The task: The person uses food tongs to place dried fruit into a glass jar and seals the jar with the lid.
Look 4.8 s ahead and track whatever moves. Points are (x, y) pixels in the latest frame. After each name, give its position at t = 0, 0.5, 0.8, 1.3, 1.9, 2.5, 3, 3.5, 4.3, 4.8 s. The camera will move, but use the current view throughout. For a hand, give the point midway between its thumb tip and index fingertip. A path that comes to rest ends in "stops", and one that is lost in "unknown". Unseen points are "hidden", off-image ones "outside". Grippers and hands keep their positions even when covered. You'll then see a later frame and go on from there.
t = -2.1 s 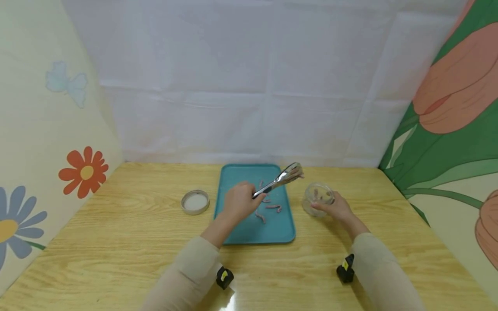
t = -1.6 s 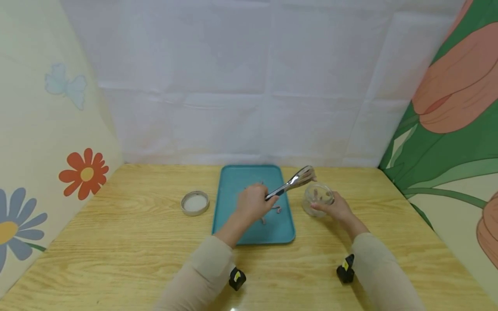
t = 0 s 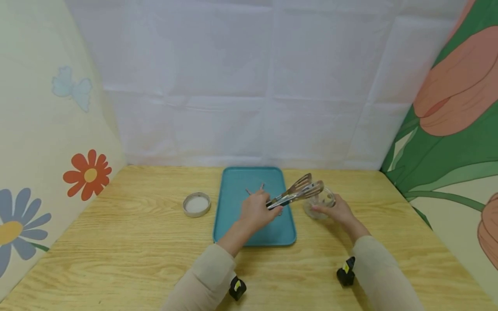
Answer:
metal food tongs: (293, 195) (280, 191) (273, 192) (264, 200) (258, 211) (257, 211) (256, 211) (255, 210) (261, 198) (275, 190)
pink dried fruit strip: (276, 210) (276, 210) (276, 210) (276, 210) (276, 210) (275, 208) (274, 205) (274, 203) (280, 191) (293, 182)
left hand: (268, 208) (256, 206) (249, 205) (239, 213) (232, 222) (233, 221) (232, 220) (232, 220) (237, 211) (250, 202)

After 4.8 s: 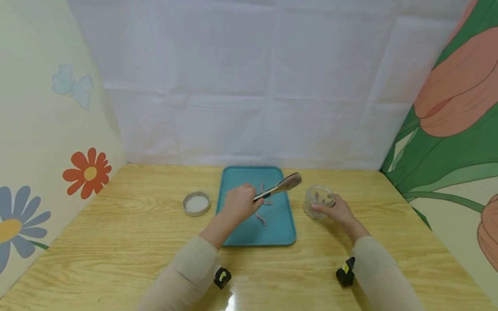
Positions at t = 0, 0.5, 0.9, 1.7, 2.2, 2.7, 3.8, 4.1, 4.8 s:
metal food tongs: (275, 189) (289, 186) (294, 189) (286, 189) (267, 185) (253, 187) (232, 201) stops
pink dried fruit strip: (293, 181) (296, 200) stops
left hand: (250, 201) (265, 198) (269, 200) (259, 202) (241, 197) (227, 196) (207, 207) (208, 209) (208, 212)

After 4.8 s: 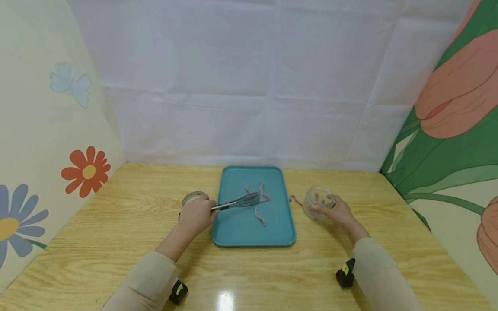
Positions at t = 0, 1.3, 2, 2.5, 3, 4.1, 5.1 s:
metal food tongs: (231, 203) (237, 195) (259, 185) (281, 185) (294, 192) (292, 193) (258, 186)
pink dried fruit strip: (261, 200) (265, 190) (288, 173) (311, 174) (324, 181) (320, 198) hidden
left hand: (207, 211) (213, 206) (236, 197) (258, 197) (270, 203) (268, 203) (235, 197)

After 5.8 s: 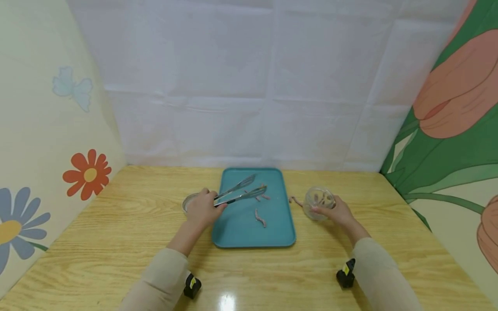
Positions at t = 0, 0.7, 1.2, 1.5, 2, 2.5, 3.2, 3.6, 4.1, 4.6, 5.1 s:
metal food tongs: (237, 193) (232, 197) (233, 200) (233, 200) (233, 200) (234, 194) (250, 185) (266, 182) (291, 185) (302, 194) (303, 197)
pink dried fruit strip: (255, 198) (255, 198) (251, 193) (251, 193) (251, 192) (253, 186) (271, 173) (288, 170) (313, 174) (324, 184) (325, 187)
left hand: (213, 201) (208, 207) (210, 211) (210, 211) (210, 211) (212, 206) (228, 198) (244, 196) (267, 200) (278, 208) (279, 210)

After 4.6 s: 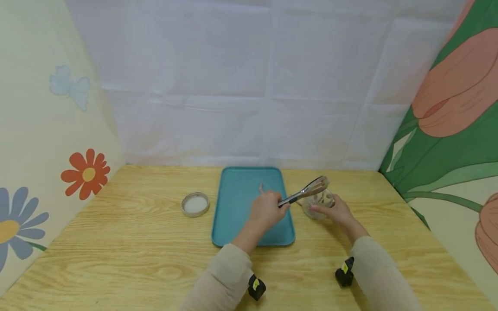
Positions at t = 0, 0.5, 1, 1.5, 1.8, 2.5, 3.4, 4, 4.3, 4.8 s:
metal food tongs: (301, 194) (302, 196) (296, 192) (278, 188) (267, 188) (252, 191) (252, 195) (252, 195) (250, 196) (255, 191)
pink dried fruit strip: (323, 183) (323, 186) (325, 194) hidden hidden hidden hidden hidden hidden hidden
pink dried fruit strip: (261, 187) (261, 187) (261, 187) (261, 187) (261, 187) (261, 187) (263, 191) (266, 191) (265, 191) (270, 183)
left hand: (277, 207) (278, 209) (272, 207) (257, 202) (247, 202) (231, 205) (233, 207) (232, 207) (230, 208) (235, 204)

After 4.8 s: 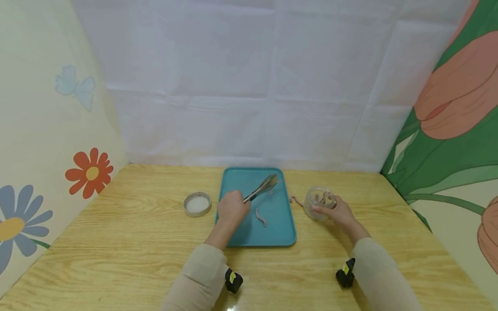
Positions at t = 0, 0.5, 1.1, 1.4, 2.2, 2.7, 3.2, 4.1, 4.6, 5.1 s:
metal food tongs: (257, 191) (269, 183) (290, 185) (299, 188) (304, 193) (302, 193) (293, 190) (264, 189) (253, 191) (242, 201)
pink dried fruit strip: (272, 183) (288, 172) (311, 174) (319, 176) (325, 182) (323, 198) stops
left hand: (237, 204) (250, 197) (268, 202) (275, 204) (281, 208) (280, 208) (271, 205) (242, 205) (231, 208) (219, 218)

